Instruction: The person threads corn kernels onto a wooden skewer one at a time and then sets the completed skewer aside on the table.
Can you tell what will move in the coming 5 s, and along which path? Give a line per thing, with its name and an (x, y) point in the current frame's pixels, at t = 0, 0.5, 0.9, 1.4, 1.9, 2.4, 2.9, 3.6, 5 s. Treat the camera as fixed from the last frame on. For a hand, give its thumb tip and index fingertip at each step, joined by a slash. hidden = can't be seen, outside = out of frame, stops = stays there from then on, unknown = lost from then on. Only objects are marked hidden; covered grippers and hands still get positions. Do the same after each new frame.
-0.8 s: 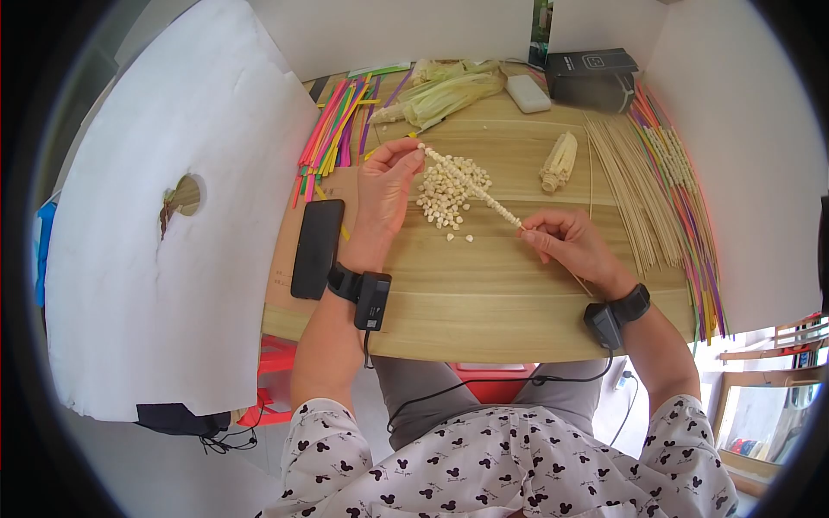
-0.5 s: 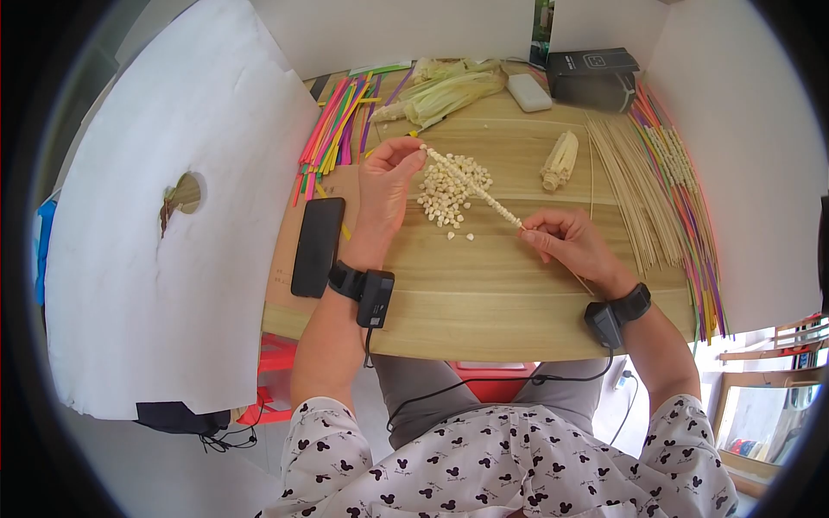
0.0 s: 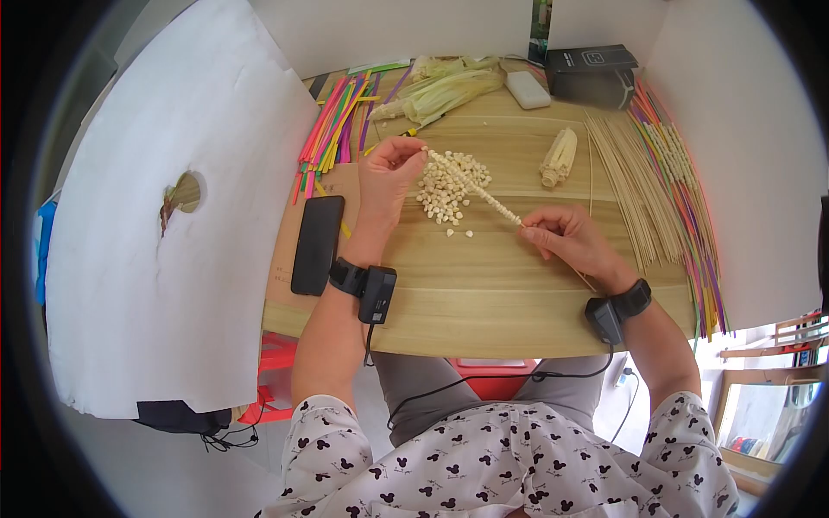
wooden skewer threaded with corn kernels: (508, 214) (509, 215) (510, 215) (511, 215) (511, 216) (511, 215) (537, 197) (532, 220) (691, 201)
right hand: (527, 233)/(524, 238) (526, 234)/(524, 239) (526, 233)/(524, 239) (527, 233)/(524, 239) (527, 234)/(524, 238) (526, 231)/(521, 236) (540, 211)/(536, 208) (540, 245)/(548, 250) (693, 215)/(695, 201)

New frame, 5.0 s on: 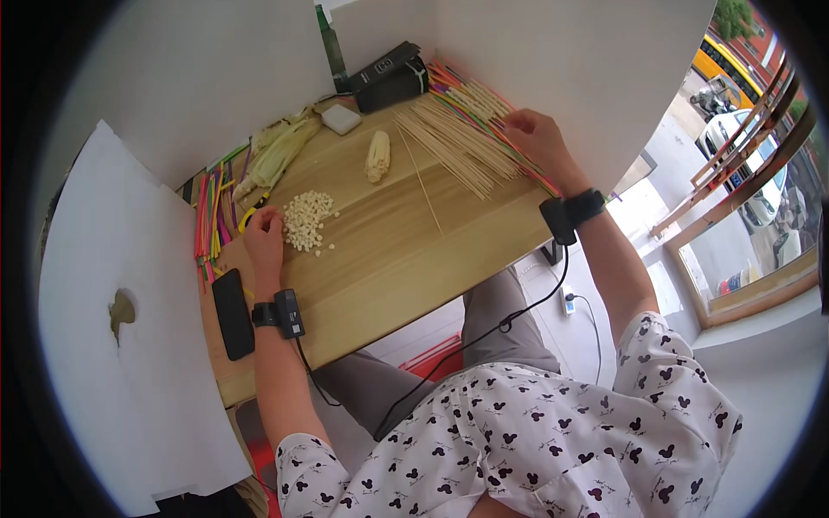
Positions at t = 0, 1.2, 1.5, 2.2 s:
right hand: (508, 133)/(509, 121) outside unknown

